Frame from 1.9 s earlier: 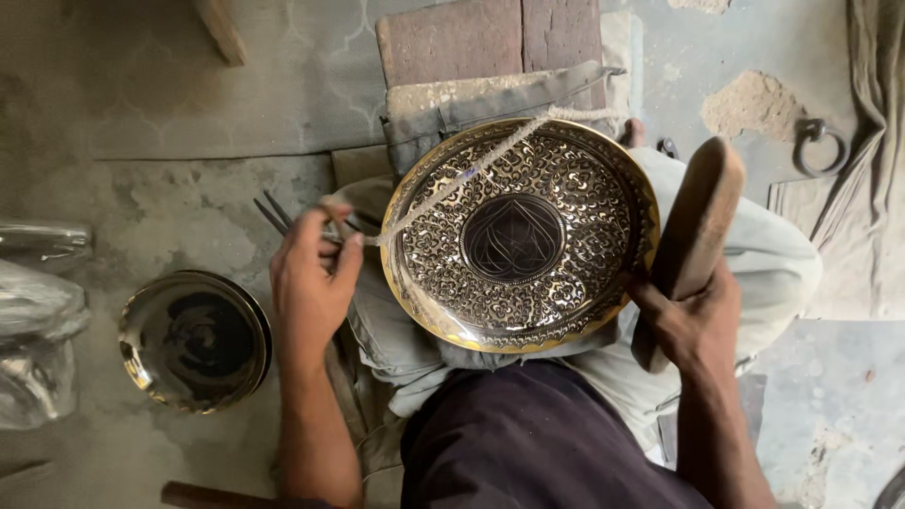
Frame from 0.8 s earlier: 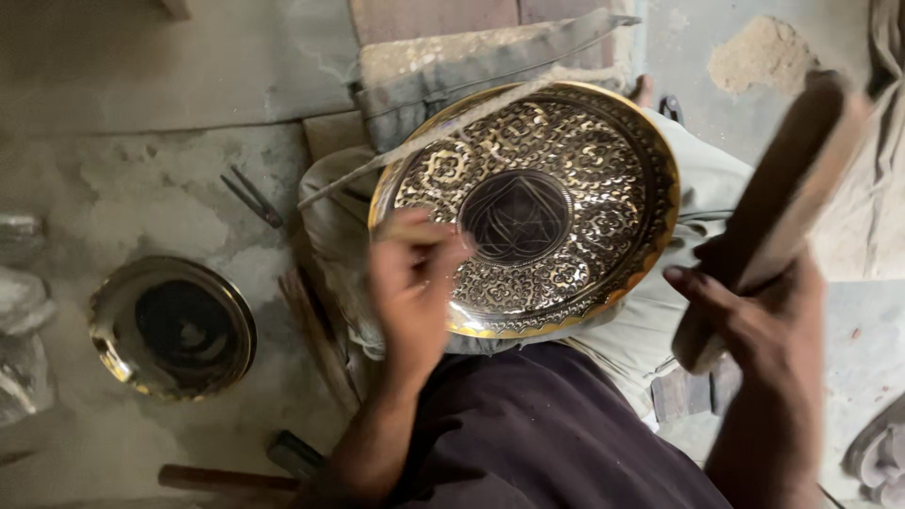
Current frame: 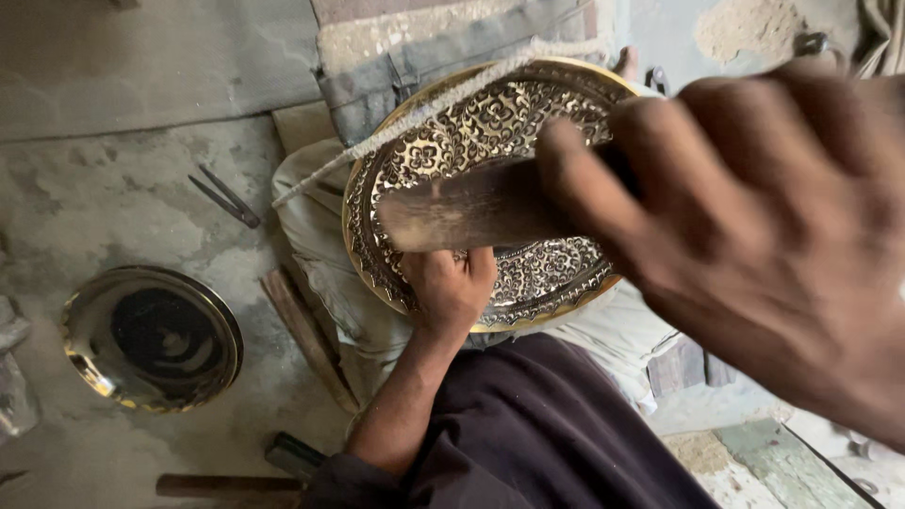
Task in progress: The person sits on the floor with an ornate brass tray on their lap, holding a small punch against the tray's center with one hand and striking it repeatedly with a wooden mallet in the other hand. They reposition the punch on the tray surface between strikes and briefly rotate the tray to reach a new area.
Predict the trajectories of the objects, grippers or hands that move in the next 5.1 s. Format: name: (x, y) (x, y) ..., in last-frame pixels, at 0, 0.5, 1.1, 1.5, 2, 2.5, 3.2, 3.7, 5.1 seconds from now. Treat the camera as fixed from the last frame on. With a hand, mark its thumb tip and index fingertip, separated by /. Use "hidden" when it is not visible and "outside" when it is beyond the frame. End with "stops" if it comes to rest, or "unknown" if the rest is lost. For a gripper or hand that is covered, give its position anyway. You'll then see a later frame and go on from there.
wooden mallet: (523, 198) (499, 203) (650, 171) (744, 223) (827, 142) (735, 134) (691, 165) (682, 195) (733, 222)
small engraving punch: hidden hidden (501, 201) (484, 159) (537, 151) (549, 155) (558, 168) (553, 187) (439, 190)
left hand: (474, 231)/(465, 212) (479, 223)/(471, 216) (522, 213)/(509, 188) (515, 175)/(494, 155) (550, 169)/(543, 133) (556, 177)/(558, 137) (558, 187)/(569, 145) (555, 195)/(568, 164) (482, 201)/(463, 189)
right hand: (611, 176)/(542, 84) (651, 189)/(592, 99) (739, 198)/(714, 135) (734, 257)/(777, 235) (760, 223)/(841, 162) (787, 182)/(826, 114) (778, 216)/(799, 158) (751, 233)/(782, 180) (758, 265)/(779, 206)

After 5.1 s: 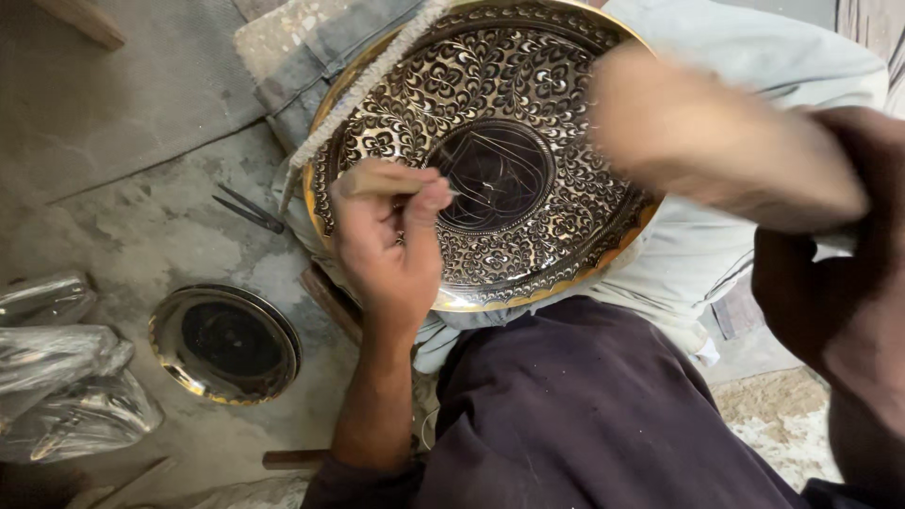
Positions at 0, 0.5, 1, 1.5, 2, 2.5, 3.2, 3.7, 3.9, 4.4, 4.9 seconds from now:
wooden mallet: (749, 153) (842, 137) (824, 103) (699, 118) (631, 102) (587, 90) (863, 113) (851, 170) (813, 185) (733, 141) (785, 117)
small engraving punch: (393, 184) (520, 143) (531, 148) (519, 156) (417, 183) (419, 166) (421, 137) (612, 126) (620, 142) (602, 124) (593, 115)
left hand: (444, 185)/(419, 177) (517, 166)/(525, 111) (509, 163)/(537, 123) (503, 173)/(521, 145) (464, 181)/(436, 171) (477, 185)/(452, 174) (469, 147)/(442, 137) (555, 128)/(609, 104) (560, 132)/(608, 118) (539, 131)/(594, 104) (540, 132)/(583, 94)
right hand: (789, 200)/(805, 125) (788, 222)/(833, 171) (760, 179)/(795, 120) (766, 153)/(801, 84) (770, 157)/(810, 78) (761, 159)/(804, 76) (776, 232)/(843, 153) (754, 239)/(829, 186) (738, 216)/(800, 171) (745, 191)/(793, 138) (760, 179)/(794, 135)

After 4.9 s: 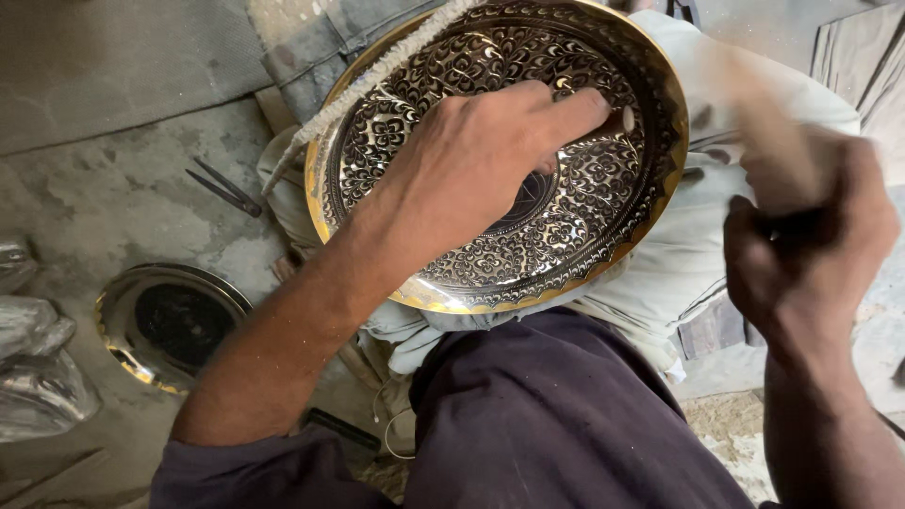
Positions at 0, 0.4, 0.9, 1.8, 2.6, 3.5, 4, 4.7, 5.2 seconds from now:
wooden mallet: (778, 148) (724, 138) (723, 111) (693, 50) (387, 123) (511, 43) (503, 11) (897, 15) (799, 210)
small engraving punch: (605, 126) (589, 125) (557, 119) (379, 189) (415, 185) (421, 145) (434, 151) (255, 204) (238, 145)
white rope: (375, 73) (375, 73) (375, 73) (375, 73) (375, 73) (375, 73) (375, 73) (375, 73) (292, 130)
left hand: (550, 136)/(598, 104) (543, 143)/(578, 105) (533, 151)/(548, 105) (421, 172)/(389, 171) (442, 167)/(421, 166) (457, 152)/(439, 158) (468, 157)/(453, 155) (312, 191)/(287, 189) (275, 151)/(257, 142)
right hand: (749, 205)/(784, 166) (773, 179)/(774, 132) (807, 171)/(793, 98) (776, 130)/(739, 36) (566, 97)/outside (681, 1)/outside (707, 30)/outside (854, 133)/outside (744, 220)/(765, 210)

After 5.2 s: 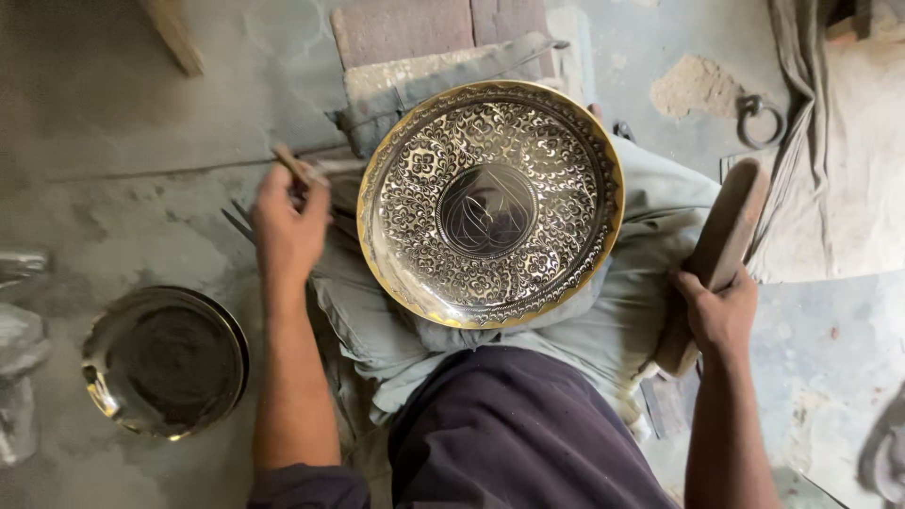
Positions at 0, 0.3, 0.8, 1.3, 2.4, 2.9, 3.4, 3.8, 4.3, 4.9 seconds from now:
wooden mallet: (714, 262) (726, 291) (709, 290) (710, 293) (744, 125) (484, 157) (470, 150) (487, 145) (519, 150) (598, 154)
small engraving punch: (298, 168) (353, 100) (315, 340) (275, 298) (432, 176) hidden hidden hidden hidden hidden
white rope: (339, 165) (454, 99) (443, 203) (436, 189) (511, 127) stops
left hand: (324, 177)/(312, 169) (404, 123)/(387, 119) (327, 341)/(317, 326) (289, 269)/(279, 265) (466, 173)/(435, 156) (451, 194)/(449, 195) (467, 200)/(453, 203) (468, 188)/(454, 185) (475, 177)/(459, 186) (475, 192)/(454, 177)
right hand: (676, 268)/(692, 264) (684, 299)/(700, 296) (671, 303)/(685, 289) (674, 306)/(686, 297) (682, 207)/(724, 154) (615, 140)/(618, 82) (634, 135)/(630, 95) (656, 135)/(648, 107) (683, 144)/(674, 132) (769, 195)/(765, 203)

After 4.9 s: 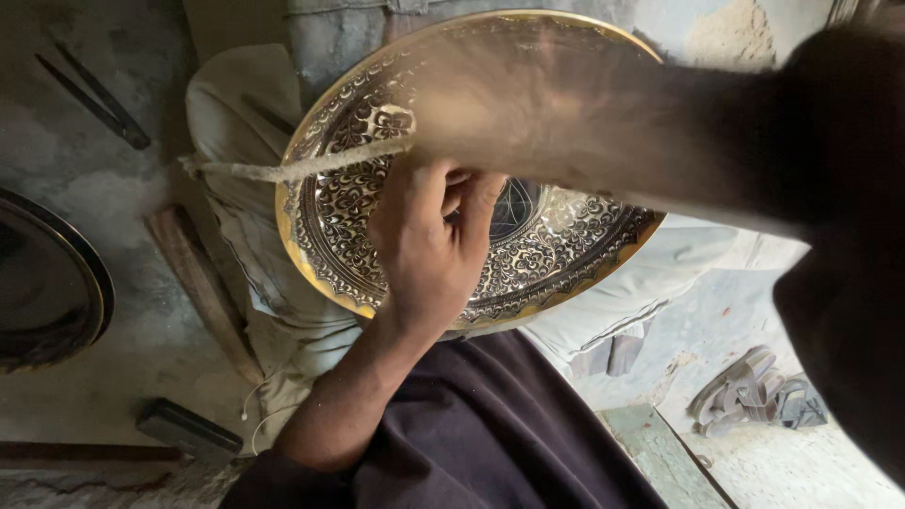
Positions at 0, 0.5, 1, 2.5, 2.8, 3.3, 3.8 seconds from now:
wooden mallet: (636, 127) (618, 150) (617, 215) (679, 209) (759, 231) (707, 195) (687, 205)
left hand: (495, 184)/(467, 150) (490, 185)/(469, 164) (509, 180)/(482, 136) (541, 171)/(586, 135) (540, 166)/(588, 130) (531, 175)/(579, 137) (529, 176)/(573, 137)
right hand: (823, 255)/(811, 262) (786, 253)/(795, 259) (772, 273)/(793, 266) (696, 247)/(744, 206) (712, 263)/(770, 225) (710, 262)/(748, 223) (715, 258)/(760, 221)

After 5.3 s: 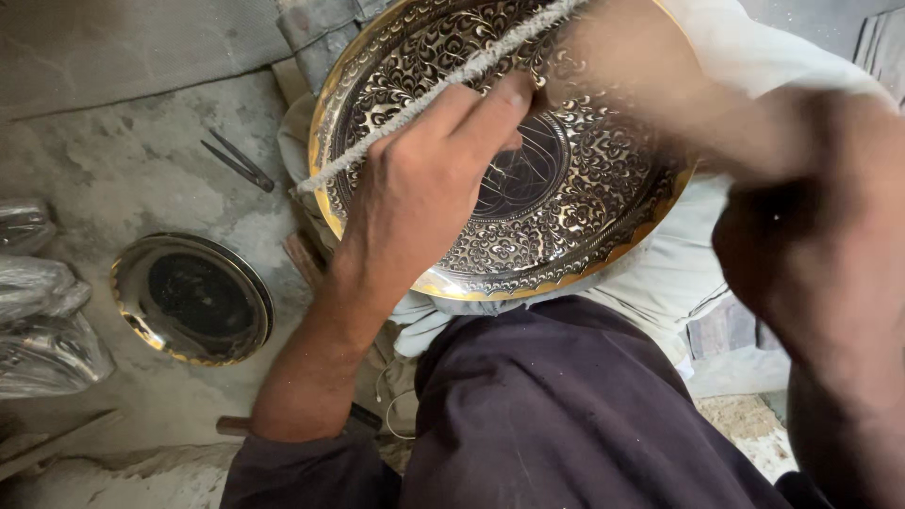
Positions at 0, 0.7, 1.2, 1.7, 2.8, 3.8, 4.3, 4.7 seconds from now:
wooden mallet: (693, 102) (735, 101) (562, 143) (827, 166) (739, 311) (783, 215) (812, 168) (815, 130)
small engraving punch: (534, 103) (445, 175) (507, 158) (586, 135) (623, 202) (570, 137) (519, 101) (521, 87)
left hand: (504, 126)/(523, 80) (483, 170)/(449, 164) (490, 173)/(470, 155) (568, 167)/(584, 118) (591, 181)/(613, 177) (536, 162)/(564, 122) (539, 134)/(522, 84) (540, 125)/(521, 69)
right hand: (775, 162)/(779, 135) (800, 185)/(829, 126) (790, 178)/(798, 116) (792, 227)/(797, 182) (663, 321)/(730, 303) (703, 260)/(758, 228) (742, 240)/(794, 213) (761, 212)/(808, 192)

